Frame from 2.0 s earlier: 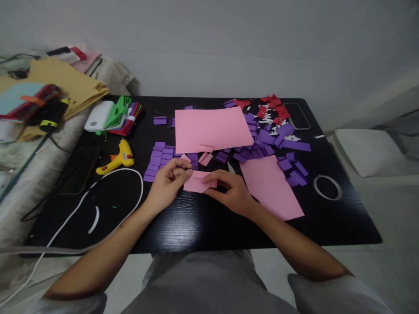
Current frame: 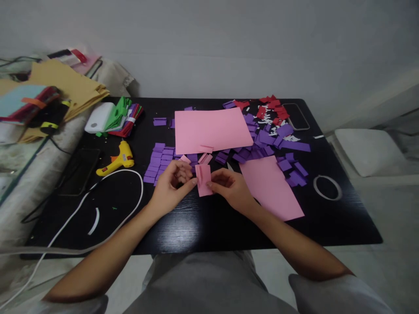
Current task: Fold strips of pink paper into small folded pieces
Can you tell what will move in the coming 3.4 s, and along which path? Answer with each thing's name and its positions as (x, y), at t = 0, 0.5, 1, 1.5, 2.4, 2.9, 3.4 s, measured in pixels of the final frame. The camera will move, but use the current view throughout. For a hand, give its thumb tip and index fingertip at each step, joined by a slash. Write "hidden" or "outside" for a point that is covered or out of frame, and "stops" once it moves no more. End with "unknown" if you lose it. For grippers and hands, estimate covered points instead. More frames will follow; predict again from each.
left hand: (199, 180)/(192, 170) (205, 185)/(199, 182) (198, 184)/(203, 185) (202, 186)/(200, 178) (201, 183)/(201, 180) stops

